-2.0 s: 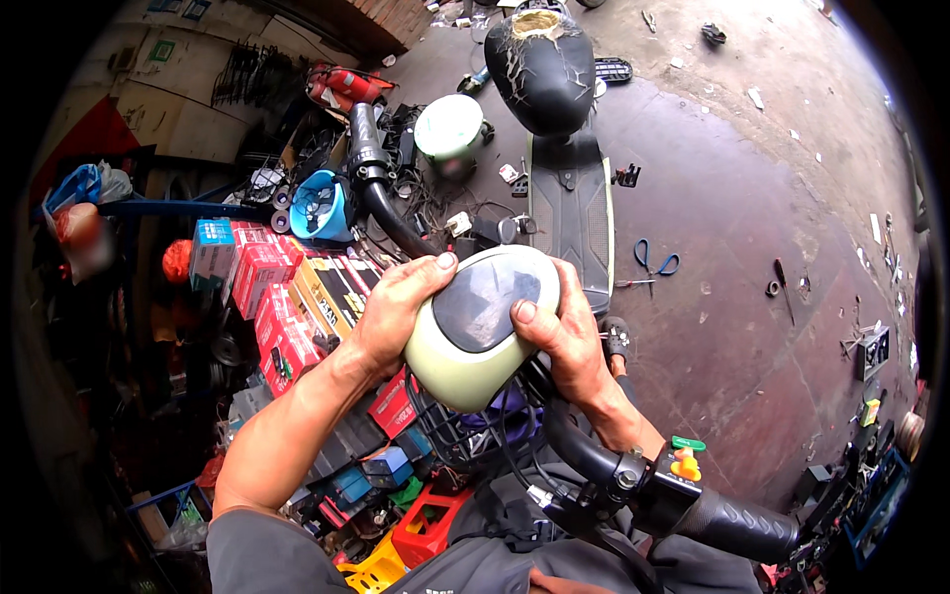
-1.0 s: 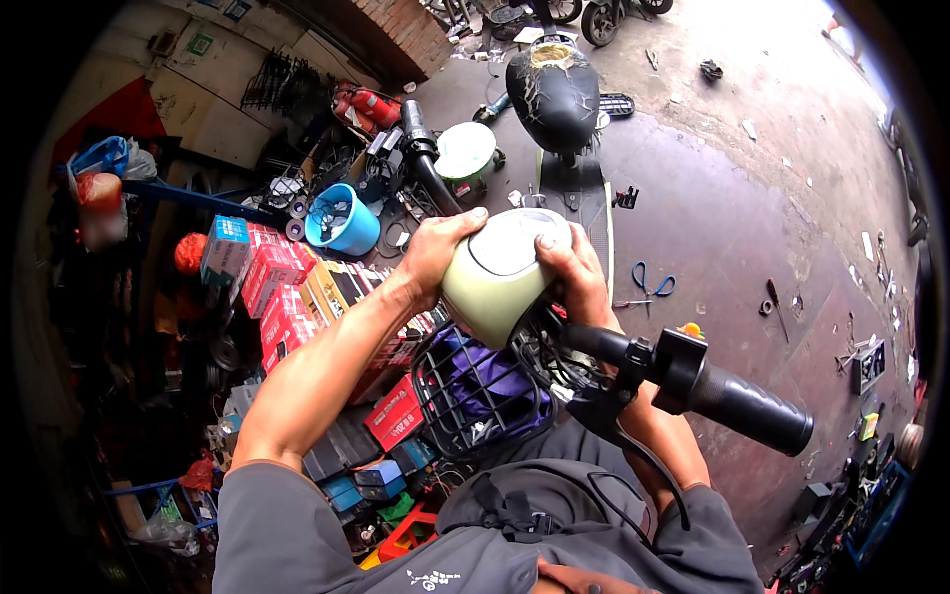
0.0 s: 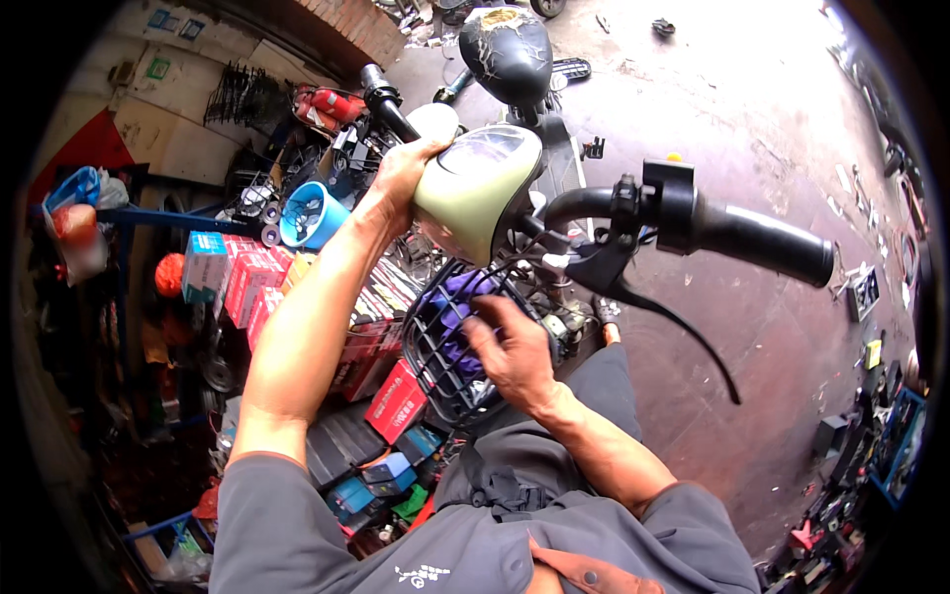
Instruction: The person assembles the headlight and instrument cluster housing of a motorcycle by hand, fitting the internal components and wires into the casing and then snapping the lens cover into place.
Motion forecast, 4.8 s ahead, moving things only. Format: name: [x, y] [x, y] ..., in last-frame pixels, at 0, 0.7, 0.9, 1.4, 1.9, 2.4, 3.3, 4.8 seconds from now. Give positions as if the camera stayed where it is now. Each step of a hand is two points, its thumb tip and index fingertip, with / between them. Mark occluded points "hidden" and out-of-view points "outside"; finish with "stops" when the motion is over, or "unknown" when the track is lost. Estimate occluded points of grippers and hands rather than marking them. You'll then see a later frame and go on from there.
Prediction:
pale green headlight and instrument housing: [475, 187] [475, 187] [489, 182] [484, 181] [483, 182] [480, 182] [484, 189] [521, 197]
black scooter handlebar: [557, 215] [552, 227] [565, 239] [565, 225] [563, 229] [560, 230] [545, 235] [529, 178]
left hand: [440, 140]/[456, 149] [444, 133]/[459, 144] [456, 131]/[465, 144] [447, 133]/[461, 143] [452, 133]/[464, 144] [449, 130]/[457, 138] [421, 211]/[434, 189] [493, 251]/[483, 220]
right hand: [469, 326]/[478, 310] [479, 249]/[496, 229] [548, 232]/[519, 222] [537, 228]/[525, 221] [540, 232]/[529, 226] [523, 257]/[520, 218] [502, 266]/[505, 259] [516, 110]/[538, 121]

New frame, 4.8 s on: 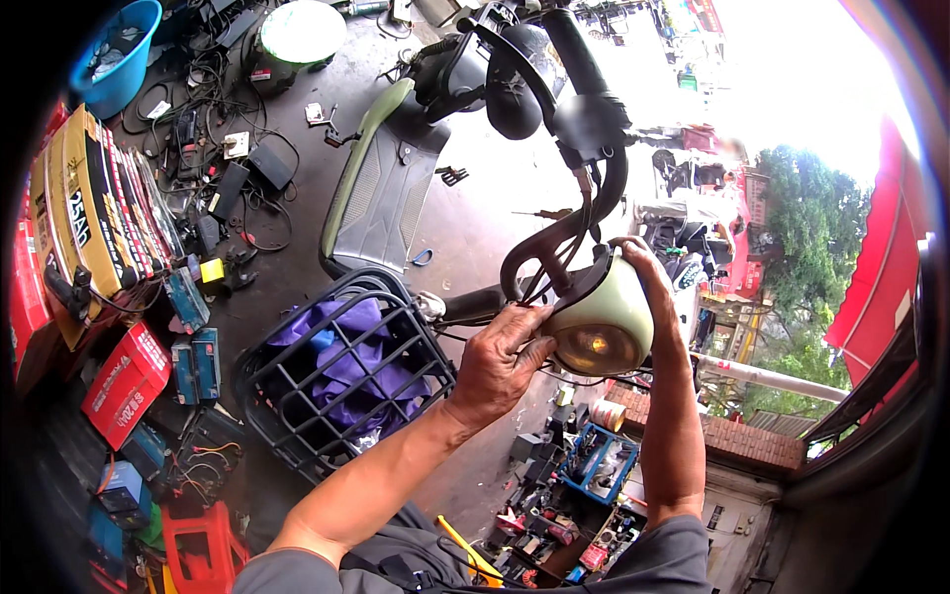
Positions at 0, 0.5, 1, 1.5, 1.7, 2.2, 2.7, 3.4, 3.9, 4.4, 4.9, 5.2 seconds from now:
pale green headlight and instrument housing: [601, 318] [616, 307] [617, 311] [590, 321] [598, 320] [606, 303] [617, 299] [620, 304] [613, 296] [599, 278] [608, 293] [597, 287]
black scooter handlebar: [537, 255] [540, 245] [539, 253] [524, 270] [531, 284] [567, 307] [565, 323] [565, 348] [561, 345] [548, 320] [558, 332] [540, 330]
black wire basket with purple cloth: [344, 374] [344, 374] [344, 374] [388, 406] [427, 420] [475, 415] [481, 421] stops
left hand: [549, 342]/[551, 308] [637, 312]/[572, 290] [641, 318]/[583, 290] [352, 366]/[311, 340] [375, 409]/[339, 393] [399, 407]/[377, 397] [570, 308]/[635, 284] [586, 308]/[631, 289] [622, 275]/[577, 269] [583, 261]/[562, 216] [598, 307]/[581, 292] [582, 288]/[554, 293]
right hand: [628, 247]/[607, 245] [620, 241]/[604, 247] [609, 249]/[595, 247] [609, 256]/[589, 249] [607, 256]/[587, 240] [578, 337]/[641, 296] [581, 327]/[647, 303] [585, 330]/[646, 311] [583, 332]/[646, 308] [568, 322]/[634, 295] [564, 328]/[625, 304] [569, 330]/[627, 303]

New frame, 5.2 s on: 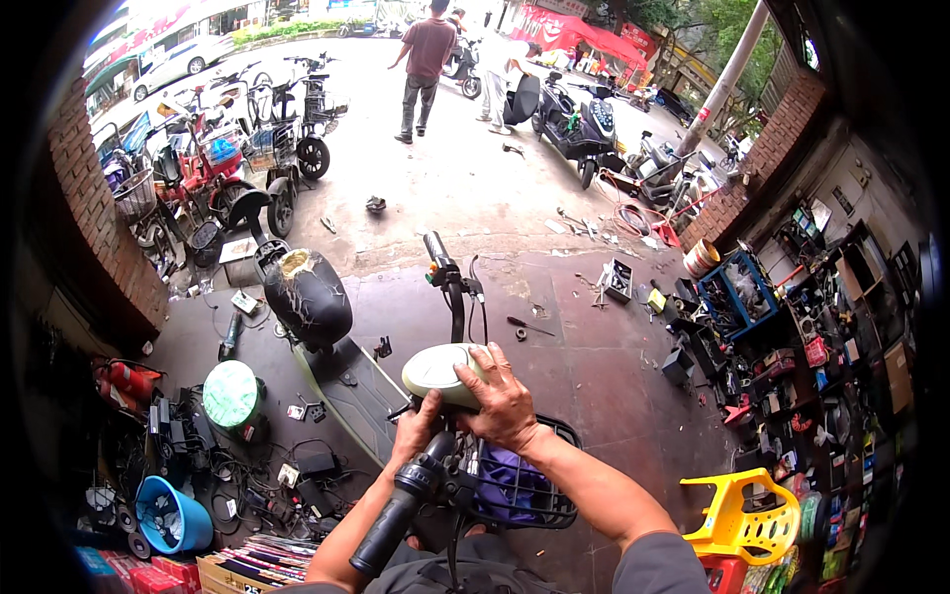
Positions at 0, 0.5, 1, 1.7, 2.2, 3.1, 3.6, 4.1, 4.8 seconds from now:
black scooter handlebar: [442, 441] [450, 443] [460, 443] [478, 448] [478, 441] [481, 437] [476, 439] [478, 440] [460, 444]
left hand: [433, 392]/[446, 394] [443, 385]/[460, 382] [448, 389]/[463, 391] [456, 390]/[463, 379] [454, 386]/[467, 382] [433, 393]/[431, 378] [439, 394]/[420, 364] [442, 395]/[422, 366] [414, 440]/[409, 418]
right hand: [462, 414]/[458, 367] [460, 413]/[461, 370] [473, 374]/[496, 362] [493, 370]/[494, 360] [489, 363]/[493, 356] [461, 395]/[452, 333] [454, 394]/[456, 336] [452, 395]/[449, 338] [439, 393]/[445, 338]

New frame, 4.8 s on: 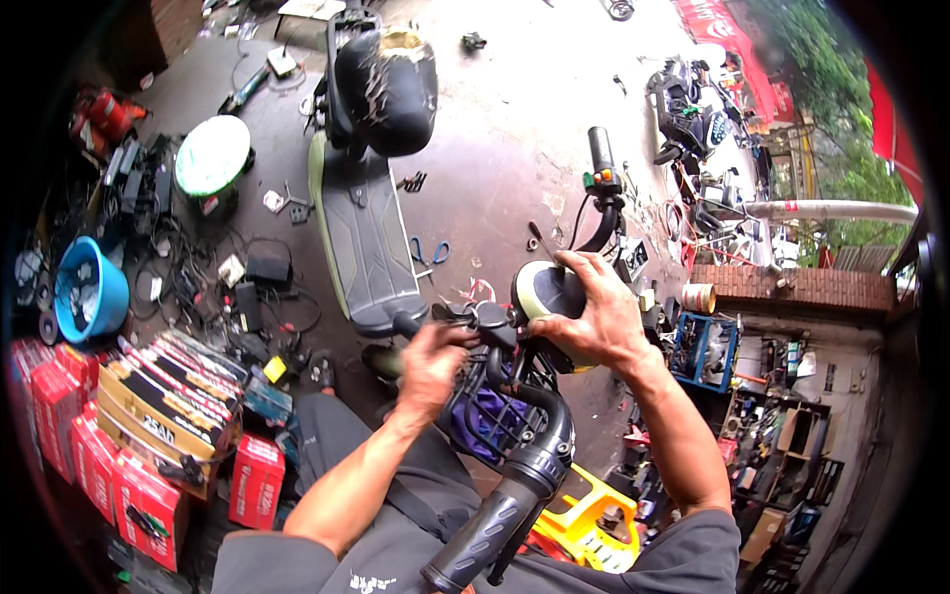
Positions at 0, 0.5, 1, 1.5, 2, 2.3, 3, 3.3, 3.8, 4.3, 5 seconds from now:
pale green headlight and instrument housing: [549, 304] [556, 310] [556, 313] [549, 310] [544, 303] [522, 294] [481, 345] [456, 327] [453, 325] [458, 365] [477, 347]
black scooter handlebar: [522, 389] [517, 394] [521, 399] [512, 398] [488, 377] [470, 353] [520, 341] [489, 348] [503, 371] [528, 409] [540, 379]
left hand: [452, 342]/[457, 311] [561, 271]/[509, 266] [550, 256]/[522, 286] [531, 263]/[514, 274] [405, 402]/[391, 377] [518, 450]/[507, 430] [476, 382]/[417, 374] [443, 367]/[391, 352] [420, 365]/[388, 337] [417, 395]/[397, 380] [429, 383]/[409, 374]
right hand: [538, 321]/[568, 256] [608, 292]/[591, 278] [618, 295]/[598, 283] [586, 310]/[584, 278] [584, 284]/[557, 263] [568, 263]/[547, 251] [552, 472]/[548, 454] [578, 330]/[568, 314] [481, 259]/[441, 256] [467, 302]/[447, 297] [486, 272]/[472, 279]

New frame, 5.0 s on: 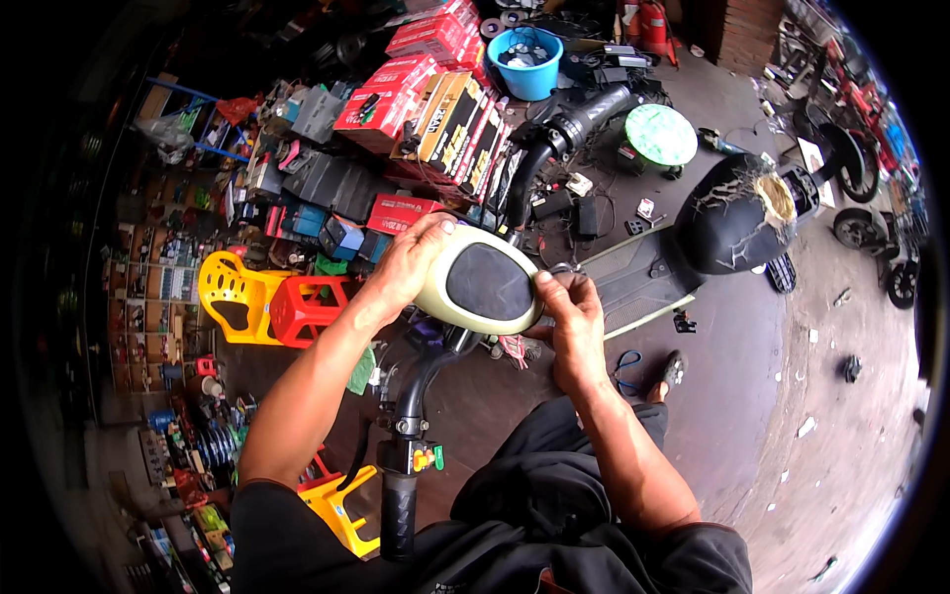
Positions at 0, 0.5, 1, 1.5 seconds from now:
pale green headlight and instrument housing: [478, 279] [459, 293] [462, 306] [463, 299]
black scooter handlebar: [445, 350] [441, 357] [499, 251] [494, 249]
left hand: [445, 224]/[459, 228] [438, 230]/[455, 240] [453, 246]/[459, 257] [455, 253]/[459, 259]
right hand: [544, 273]/[546, 283] [541, 260]/[490, 283] [523, 260]/[483, 281] [512, 272]/[491, 280]

